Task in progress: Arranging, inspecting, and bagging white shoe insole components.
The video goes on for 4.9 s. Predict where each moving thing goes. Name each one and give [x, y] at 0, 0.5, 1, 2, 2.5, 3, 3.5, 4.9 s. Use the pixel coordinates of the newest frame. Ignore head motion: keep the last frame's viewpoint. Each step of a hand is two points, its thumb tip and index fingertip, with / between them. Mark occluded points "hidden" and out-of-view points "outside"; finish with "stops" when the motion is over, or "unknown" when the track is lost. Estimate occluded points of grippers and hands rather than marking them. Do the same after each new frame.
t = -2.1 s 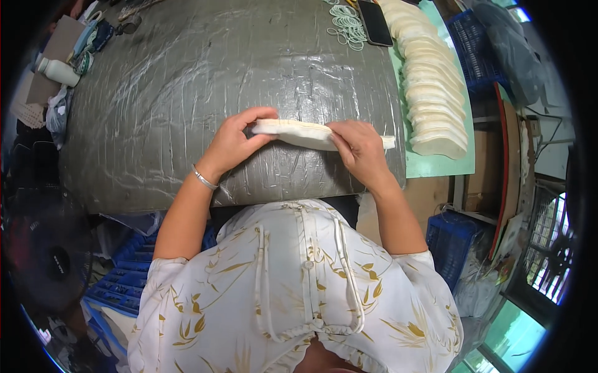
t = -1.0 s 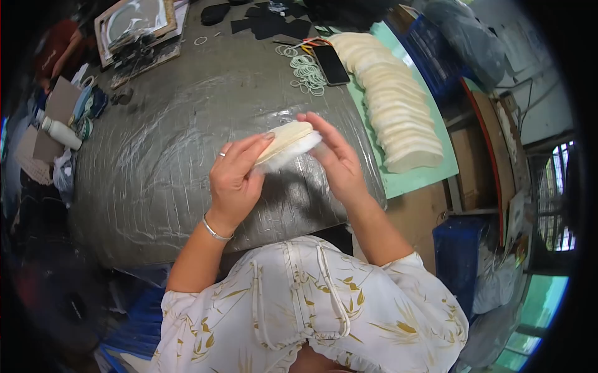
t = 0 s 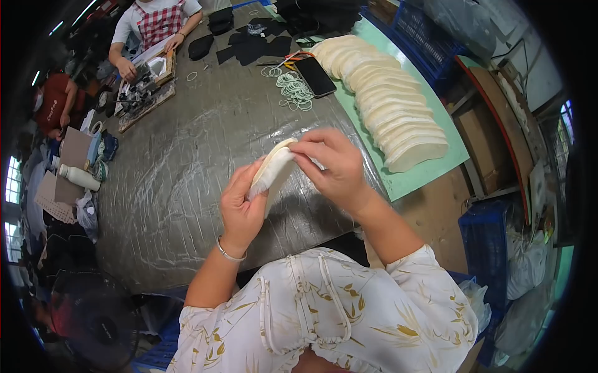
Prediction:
white fleece-lined insole pair: [275, 172] [280, 188] [283, 182] [271, 189] [294, 182] [276, 188] [289, 167] [424, 160]
left hand: [265, 184]/[262, 160] [260, 191]/[272, 168] [256, 193]/[269, 173] [267, 194]/[275, 175] [258, 206]/[262, 191] [273, 214]/[263, 181] [249, 196]/[251, 171] [409, 177]/[413, 159]
right hand: [298, 159]/[296, 148] [305, 171]/[306, 166] [310, 169]/[306, 147] [305, 179]/[298, 169] [332, 168]/[323, 161] [274, 204]/[272, 172] [318, 167]/[335, 137] [425, 165]/[428, 142]

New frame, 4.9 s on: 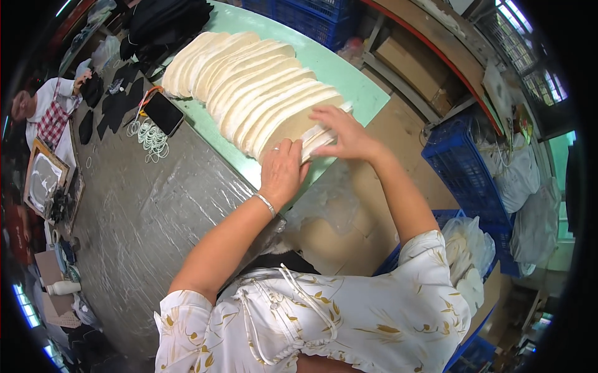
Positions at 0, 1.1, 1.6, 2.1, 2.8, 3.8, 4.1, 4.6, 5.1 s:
white fleece-lined insole pair: [315, 140] [307, 147] [304, 150] [302, 146] [210, 265] [206, 274] [204, 273] hidden hidden
bundle of white insoles: [285, 114] [272, 119] [275, 118] [273, 118] [184, 243] [183, 246] [190, 240] [180, 238] [181, 235]
white fleece-lined insole pair: hidden hidden hidden hidden [136, 215] [152, 188] [162, 223] hidden hidden
left hand: [306, 167]/[300, 145] [300, 155]/[277, 114] [299, 151]/[274, 120] [295, 149]/[283, 101] [188, 269]/[153, 227] [193, 283]/[159, 240] [194, 283]/[160, 237] [185, 271]/[158, 230] [191, 259]/[154, 216]
right hand: [318, 146]/[311, 115] [294, 99]/[284, 96] [286, 93]/[279, 94] [266, 92]/[281, 97] [157, 215]/[164, 206] [146, 182]/[147, 182] [166, 214]/[162, 216] [185, 258]/[162, 217] [199, 248]/[157, 213]

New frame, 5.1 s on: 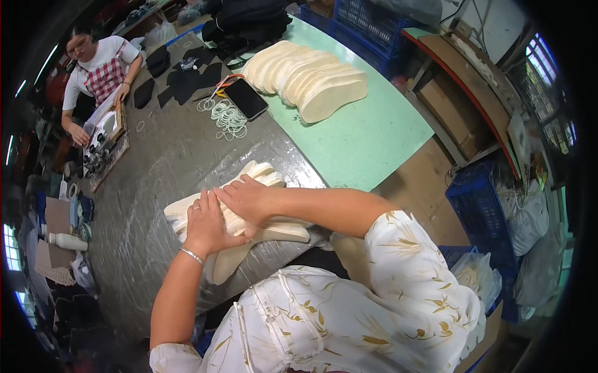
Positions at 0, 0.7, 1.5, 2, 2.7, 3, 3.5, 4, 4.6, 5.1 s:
bundle of white insoles: [237, 216] [232, 207] [168, 211] [150, 216] [173, 224] [182, 218] [194, 199] [203, 174] [199, 161] [385, 195]
left hand: [241, 243]/[213, 192] [231, 226]/[206, 198] [167, 229]/[175, 209] [136, 236]/[157, 206] [152, 249]/[156, 210] [158, 254]/[154, 216] [189, 235]/[189, 199] [204, 189]/[207, 162] [190, 173]/[204, 157] [395, 225]/[393, 168]
right hand: [254, 233]/[218, 190] [259, 261]/[252, 242] [165, 222]/[169, 181] [219, 141]/[215, 131] [183, 207]/[181, 203] [181, 199]/[180, 197] [183, 119]/[177, 124] [174, 153]/[160, 161] [220, 170]/[223, 133] [381, 202]/[369, 180]

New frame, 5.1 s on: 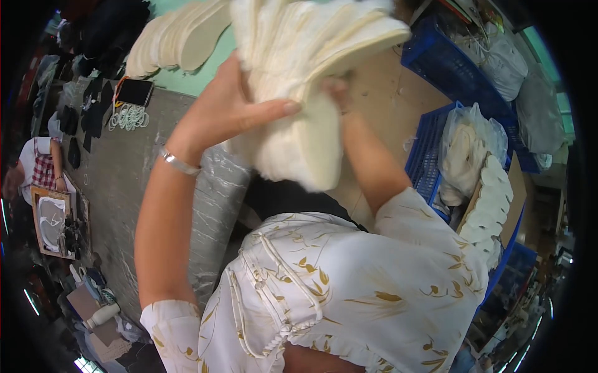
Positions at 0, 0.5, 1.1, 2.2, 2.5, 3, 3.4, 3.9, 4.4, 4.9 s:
bundle of white insoles: [294, 84] [391, 98] hidden hidden [347, 80] [354, 93] [346, 80] [348, 87] stops
clear plastic bag: hidden [312, 107] [307, 110] [306, 105] [312, 105] [312, 108] [316, 98] [329, 102] [353, 130] [339, 131]
left hand: [296, 104]/[264, 50] [309, 156]/[294, 138] [299, 153]/[289, 143] [312, 162]/[312, 163] [306, 160]/[302, 164] [285, 145]/[282, 150] [304, 152]/[300, 152] [280, 113]/[288, 123] [308, 100]/[318, 105] [299, 115]/[304, 122]
right hand: [292, 93]/[273, 80] [400, 128]/[382, 121] unknown

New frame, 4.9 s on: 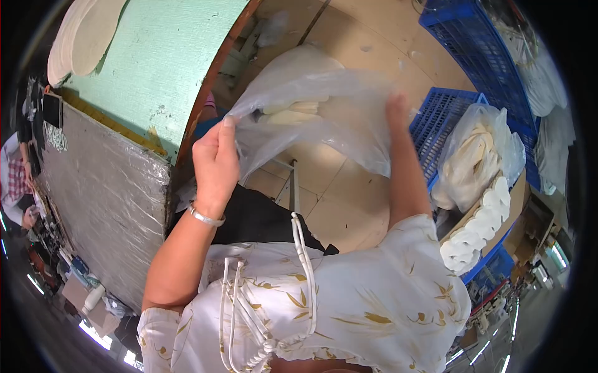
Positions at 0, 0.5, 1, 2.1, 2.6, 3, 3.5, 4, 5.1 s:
bundle of white insoles: [294, 109] [294, 109] [294, 109] hidden hidden hidden [342, 101] [351, 96] [288, 91]
clear plastic bag: [313, 114] [322, 102] [331, 114] [308, 61] [316, 65] [290, 56] [355, 92] [336, 108] [286, 89]
left hand: [231, 122]/[244, 124] [239, 115]/[248, 116] [250, 96]/[265, 101] [252, 160]/[259, 144] [247, 163]/[255, 153] [225, 122]/[242, 121] [265, 99]/[273, 99] [264, 95]/[276, 99] [190, 145]/[206, 135]
right hand: [388, 90]/[392, 92] [389, 54]/[396, 53] [312, 188]/[317, 195] [270, 54]/[271, 47] [279, 46]/[279, 40] [319, 54]/[319, 49] [359, 80]/[361, 75] [386, 65]/[401, 60] [377, 32]/[370, 31]

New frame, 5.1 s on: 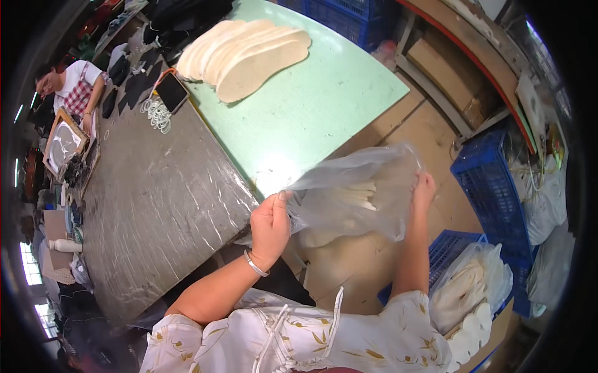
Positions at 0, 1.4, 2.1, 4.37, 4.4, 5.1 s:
bundle of white insoles: [254, 61] [249, 60] [242, 55] [257, 69] [257, 69] [159, 213]
clear plastic bag: [350, 196] [283, 185] [283, 185] hidden hidden hidden
left hand: [283, 199]/[291, 200] [235, 125]/[221, 94] [255, 96]/[245, 81] [259, 93]/[238, 63] [261, 94]/[240, 64] [159, 251]/[131, 216]
right hand: [416, 173]/[412, 171] [279, 77]/[274, 45] [268, 47]/[255, 32] [259, 56]/[268, 54] [262, 57]/[273, 55] [130, 203]/[141, 184]

